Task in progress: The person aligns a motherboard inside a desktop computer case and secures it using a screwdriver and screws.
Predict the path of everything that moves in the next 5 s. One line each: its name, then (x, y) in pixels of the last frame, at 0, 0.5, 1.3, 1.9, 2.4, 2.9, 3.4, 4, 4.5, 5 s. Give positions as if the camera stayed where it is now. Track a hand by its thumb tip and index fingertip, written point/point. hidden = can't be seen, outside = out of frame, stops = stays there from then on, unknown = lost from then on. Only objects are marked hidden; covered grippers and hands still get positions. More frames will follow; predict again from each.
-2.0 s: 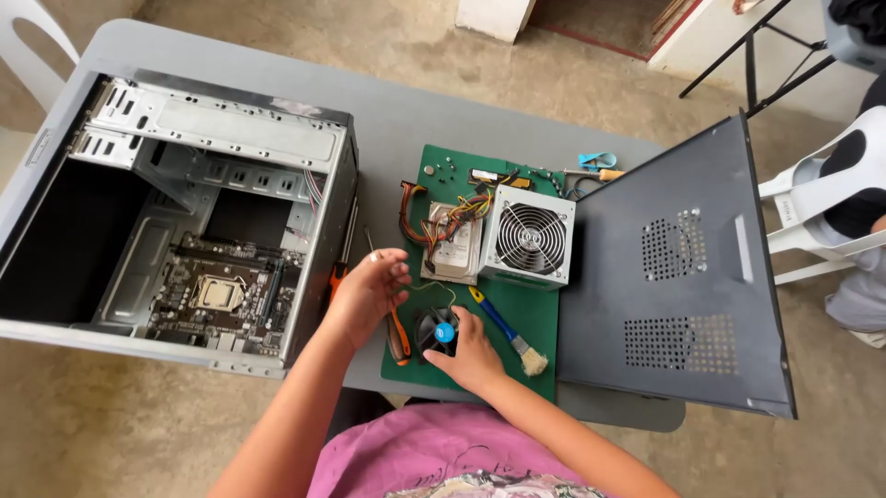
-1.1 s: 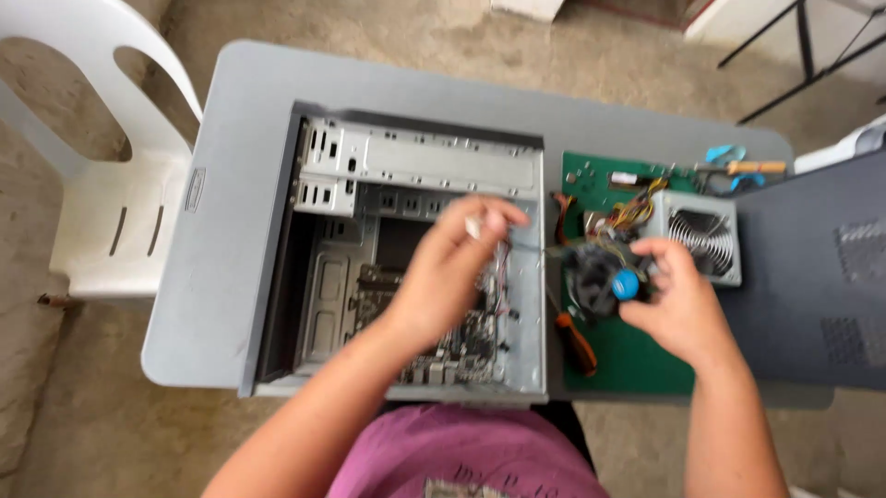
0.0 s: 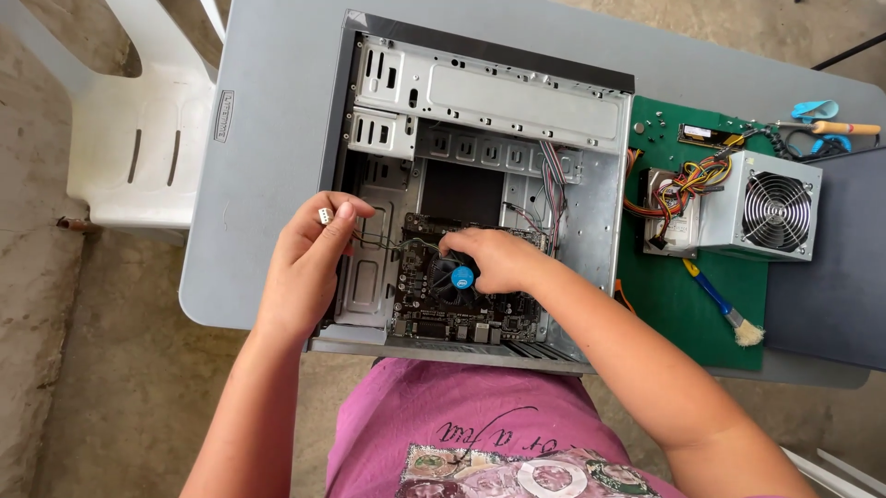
left hand: (348, 204)/(371, 210) (357, 204)/(377, 211) (393, 223)/(395, 226) (417, 209)/(392, 214) (407, 228)/(389, 234) (430, 256)/(425, 247) (429, 257)/(425, 251) (394, 238)/(392, 233) (380, 263)/(372, 260) (387, 261)/(378, 262)
right hand: (488, 280)/(448, 257) (488, 281)/(443, 249) (465, 297)/(440, 243) (456, 318)/(446, 246) (457, 291)/(463, 229) (487, 257)/(486, 256) (490, 252)/(498, 266) (499, 252)/(504, 268) stops

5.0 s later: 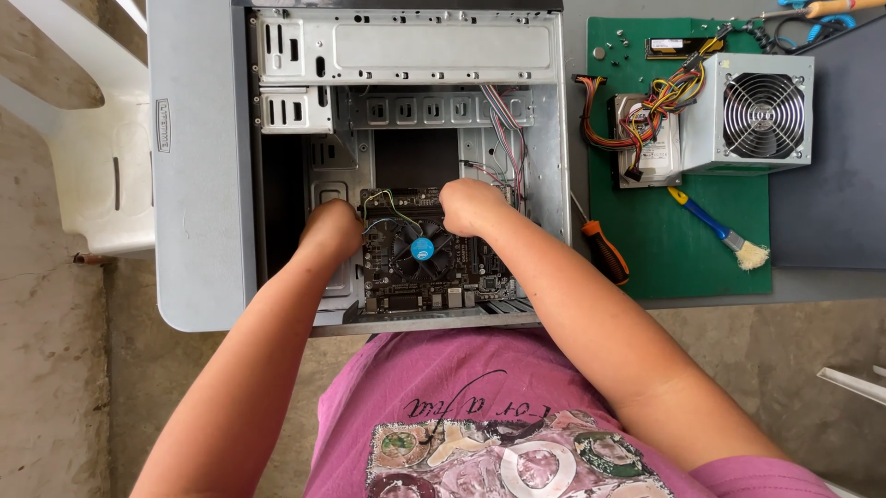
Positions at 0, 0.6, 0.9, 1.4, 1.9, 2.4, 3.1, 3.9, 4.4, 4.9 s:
left hand: (353, 241)/(346, 244) (360, 230)/(347, 242) (358, 235)/(347, 246) (359, 236)/(349, 245) (357, 232)/(348, 242) (358, 230)/(348, 241) (357, 233)/(347, 243) (354, 228)/(346, 238) (358, 227)/(348, 235) (353, 216)/(346, 228)

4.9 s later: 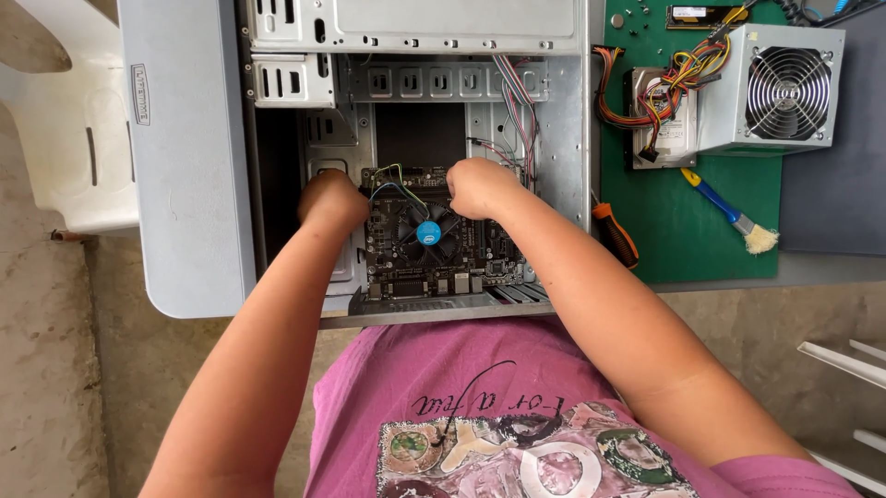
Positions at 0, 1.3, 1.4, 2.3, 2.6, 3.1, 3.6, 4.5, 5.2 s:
left hand: (354, 199)/(348, 213) (432, 214)/(433, 203) (437, 217)/(439, 215) (440, 221)/(446, 218) (436, 220)/(443, 218) (428, 228)/(438, 228) (429, 236)/(432, 221) (433, 224)/(428, 202) (431, 230)/(430, 202)
right hand: (459, 201)/(461, 204) (460, 203)/(452, 194) (457, 202)/(451, 193) (488, 246)/(496, 248) (481, 255)/(497, 256) (467, 253)/(482, 262) (474, 236)/(473, 236) (460, 258)/(475, 259) (452, 261)/(467, 263)

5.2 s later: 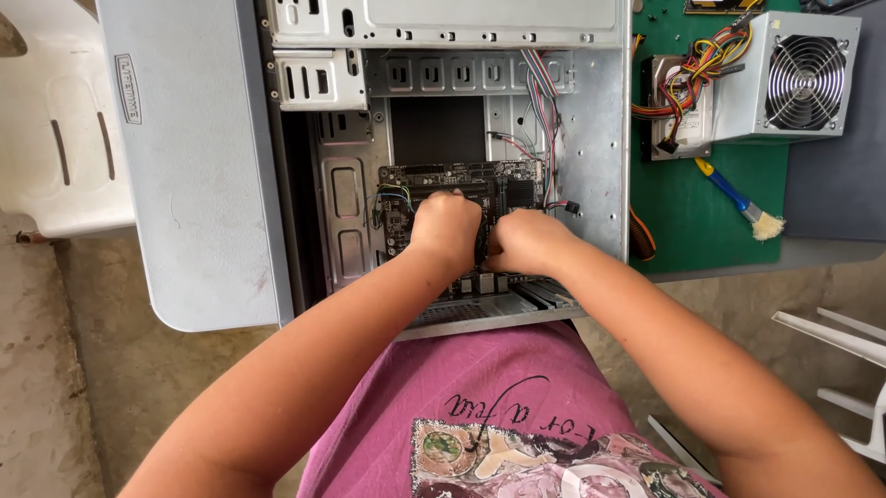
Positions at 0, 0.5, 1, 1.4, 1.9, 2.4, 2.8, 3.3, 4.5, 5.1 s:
left hand: (457, 231)/(455, 202) (454, 239)/(453, 201) (456, 238)/(453, 204) (455, 240)/(452, 204) (453, 239)/(453, 199) (453, 236)/(453, 197) (448, 238)/(453, 197) (477, 216)/(475, 181) (401, 194)/(398, 217) (419, 197)/(417, 202)
right hand: (484, 264)/(498, 264) (509, 202)/(509, 207) (489, 198)/(494, 205) (487, 210)/(488, 203) (495, 204)/(488, 201) (489, 204)/(482, 205) (499, 197)/(487, 198) (503, 181)/(488, 173) (451, 274)/(453, 213) (448, 277)/(454, 216)

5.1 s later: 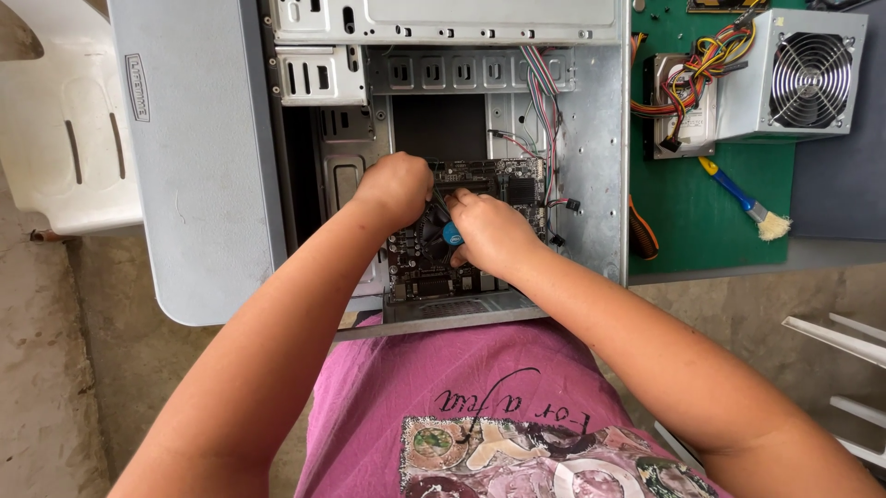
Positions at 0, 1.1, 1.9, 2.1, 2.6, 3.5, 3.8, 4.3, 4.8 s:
left hand: (419, 194)/(417, 199) (407, 198)/(402, 201) (454, 268)/(447, 201) (453, 265)/(448, 212) (449, 238)/(445, 222) (407, 248)/(392, 236) (387, 263)/(382, 267) (421, 273)/(397, 273) (419, 271)/(400, 267)
right hand: (447, 273)/(453, 212) (456, 224)/(455, 191) (483, 209)/(485, 200) (483, 204)/(483, 198) (481, 196)/(471, 197) (482, 237)/(480, 195) (475, 256)/(465, 188) (454, 278)/(453, 207) (444, 280)/(452, 222)

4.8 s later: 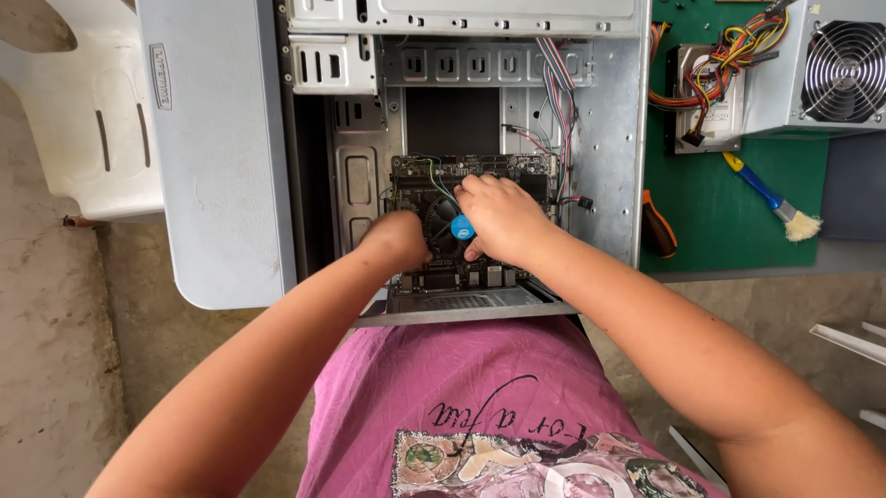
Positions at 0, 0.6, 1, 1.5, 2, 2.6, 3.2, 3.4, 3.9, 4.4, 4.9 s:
left hand: (429, 259)/(410, 255) (432, 266)/(408, 251) (420, 253)/(416, 248) (417, 235)/(406, 242) (415, 235)/(407, 241) (466, 259)/(472, 182) (460, 219)/(463, 187) (461, 220)/(464, 188) (461, 214)/(463, 188) (460, 226)/(465, 183) (403, 181)/(400, 195)
right hand: (453, 269)/(463, 210) (463, 269)/(467, 204) (475, 227)/(481, 186) (505, 225)/(499, 222) (501, 225)/(499, 223) (504, 193)/(498, 188) (490, 191)/(494, 198) (489, 185)/(498, 194) (491, 187)/(500, 199) (498, 195)/(501, 192) (469, 239)/(472, 184)

